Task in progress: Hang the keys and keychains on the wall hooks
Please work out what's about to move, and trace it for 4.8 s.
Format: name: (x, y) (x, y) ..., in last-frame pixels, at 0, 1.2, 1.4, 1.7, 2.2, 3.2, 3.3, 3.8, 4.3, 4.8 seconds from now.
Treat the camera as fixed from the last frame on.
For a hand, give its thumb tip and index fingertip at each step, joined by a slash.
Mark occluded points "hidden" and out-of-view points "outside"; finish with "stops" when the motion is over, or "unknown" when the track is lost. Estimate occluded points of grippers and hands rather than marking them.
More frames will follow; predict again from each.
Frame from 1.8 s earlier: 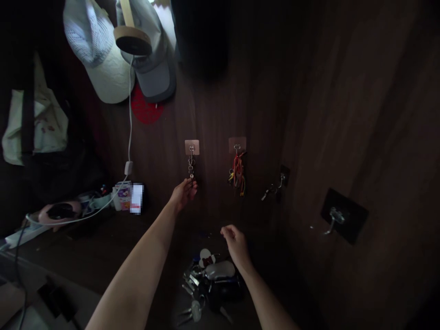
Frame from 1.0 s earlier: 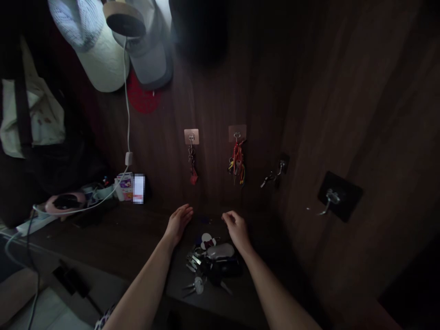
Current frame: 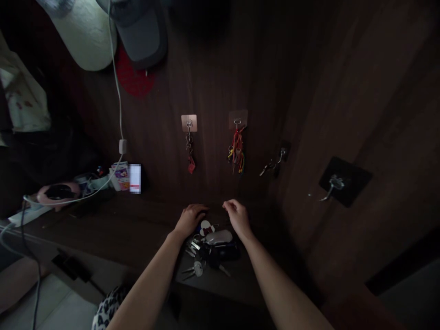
key ring with blue fob: hidden (207, 212) (207, 211) (208, 210) (208, 208) (183, 167) (185, 160) (189, 140) (189, 146) (188, 147)
left hand: (206, 215)/(209, 210) (208, 210)/(207, 209) (206, 207)/(208, 210) (212, 217)/(209, 206) (206, 210)/(207, 208) (181, 163)/(181, 164) (182, 154)/(182, 156) (187, 138)/(187, 140) (190, 154)/(187, 150) (190, 193)/(190, 191)
right hand: (225, 202)/(224, 207) (211, 211)/(209, 214) (213, 210)/(211, 212) (212, 207)/(213, 212) (211, 205)/(212, 210) (226, 206)/(223, 210) stops

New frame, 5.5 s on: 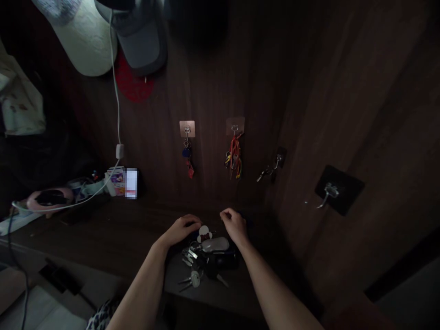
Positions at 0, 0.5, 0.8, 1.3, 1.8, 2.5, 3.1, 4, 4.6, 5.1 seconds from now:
dark keychain with silver clasp: (195, 234) (198, 229) (195, 227) (194, 223) (199, 220) (205, 219) (206, 218) (183, 183) (186, 149) (187, 151)
left hand: (201, 225)/(204, 226) (207, 243)/(209, 229) (202, 233)/(204, 229) (195, 213)/(193, 215) (196, 211)/(194, 212) (201, 215)/(207, 214) (205, 217)/(206, 223) (184, 179)/(185, 183) (186, 146)/(186, 147) (186, 165)/(188, 167)
right hand: (222, 212)/(220, 217) (220, 212)/(219, 216) (220, 212)/(218, 217) (219, 212)/(218, 217) (204, 228)/(201, 217) (210, 210)/(210, 210) (212, 208)/(210, 208) (215, 219)/(212, 223) stops

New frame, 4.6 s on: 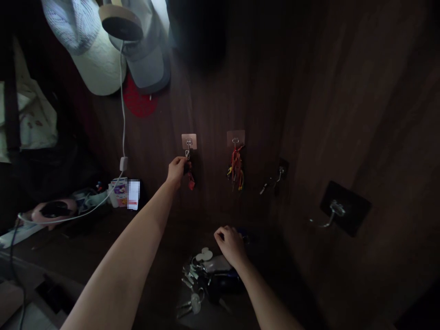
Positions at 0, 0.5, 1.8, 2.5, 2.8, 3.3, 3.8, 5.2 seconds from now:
bunch of blue keys: (244, 237) (244, 237) (244, 237) (219, 237) (209, 235) (205, 236) (204, 237) (198, 180)
left hand: (187, 159)/(187, 160) (188, 178)/(190, 179) (201, 231)/(203, 232) (202, 233)/(204, 232) (205, 237)/(208, 236) (203, 229)/(203, 231) (201, 226)/(202, 228) (188, 218)/(191, 222)
right hand: (218, 234)/(215, 238) (217, 234)/(215, 239) (248, 225)/(242, 226) (224, 238)/(220, 233) (214, 236)/(212, 232) (212, 232)/(208, 230) (208, 229)/(204, 230) (200, 171)/(202, 174)

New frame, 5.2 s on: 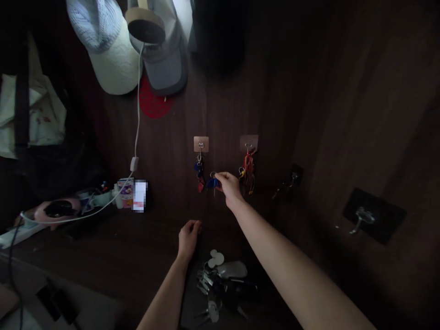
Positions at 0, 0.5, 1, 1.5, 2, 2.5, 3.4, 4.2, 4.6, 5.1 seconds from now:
bunch of blue keys: (213, 183) (199, 163) stops
grey fob with white Mickey charm: (229, 268) (229, 268) (229, 268) (229, 268) (229, 268) (231, 271) (230, 255) (239, 253) stops
black car key fob: (245, 290) (245, 290) (245, 290) (245, 290) (245, 290) (245, 290) (245, 290) (237, 270) (239, 250) (247, 239)
bunch of large silver keys: (205, 280) (205, 280) (205, 280) (205, 280) (205, 280) (205, 280) (205, 280) (208, 273) (214, 253) (219, 255)
left hand: (200, 222)/(201, 226) (201, 221)/(202, 226) (201, 221)/(202, 227) (202, 223)/(203, 228) (206, 228)/(206, 232) (218, 262)/(219, 254) (202, 249)/(207, 244) (211, 251)/(213, 262) (206, 247)/(210, 244) (210, 251)/(212, 248)
right hand: (215, 174)/(217, 177) (200, 155)/(201, 156) (206, 169)/(205, 169) (227, 214)/(226, 215) (252, 244)/(249, 247) (244, 265)/(239, 263) (253, 252)/(246, 245) (250, 256)/(244, 258) (257, 252)/(249, 246) (236, 284)/(228, 277)

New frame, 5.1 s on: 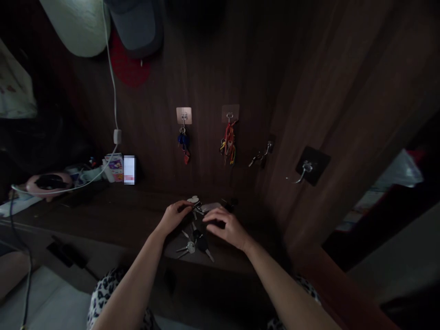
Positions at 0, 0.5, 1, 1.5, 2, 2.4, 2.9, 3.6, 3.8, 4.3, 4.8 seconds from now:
bunch of small silver keys: (189, 247) (204, 228) (209, 224) (209, 224) (191, 211) (195, 202) (198, 199) (259, 154) (261, 158) (260, 161) (257, 162)
left hand: (191, 207)/(194, 206) (191, 209)/(194, 208) (196, 213)/(201, 212) (208, 217)/(209, 217) (191, 201)/(190, 205) (192, 197)/(191, 193) (198, 192)/(199, 188) (260, 153)/(258, 147) (262, 156)/(262, 152) (261, 172)/(257, 160) (222, 189)/(223, 183)
right hand: (209, 226)/(203, 222) (208, 221)/(203, 221) (231, 209)/(224, 204) (237, 217)/(230, 210) (245, 220)/(243, 210) (248, 216)/(246, 204) (227, 226)/(222, 229) (227, 229)/(223, 232) (227, 230)/(225, 233) (229, 229)/(228, 234) (229, 224)/(224, 226)

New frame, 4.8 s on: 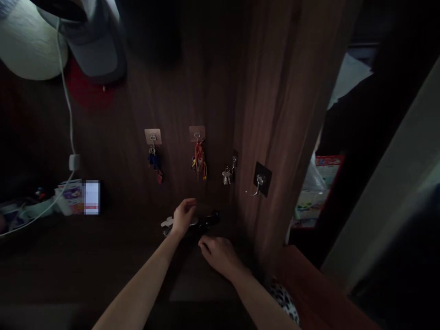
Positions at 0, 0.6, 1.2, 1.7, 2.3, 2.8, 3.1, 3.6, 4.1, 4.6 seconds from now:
bunch of large silver keys: (175, 234) (175, 234) (172, 233) (167, 232) (167, 234) (170, 233) (174, 228) stops
left hand: (195, 207)/(196, 201) (154, 222)/(154, 215) (165, 232)/(164, 230) (162, 226)/(164, 227) (169, 227)/(170, 228) (172, 229)/(173, 228) (174, 227)/(179, 226) (175, 230)/(176, 225) stops
right hand: (203, 244)/(199, 247) (202, 244)/(198, 249) (208, 240)/(204, 243) (206, 239)/(201, 243) (176, 231)/(172, 231) (176, 230)/(175, 232) (180, 221)/(182, 226) (183, 221)/(185, 222) (184, 219)/(183, 218) (186, 218)/(185, 218)

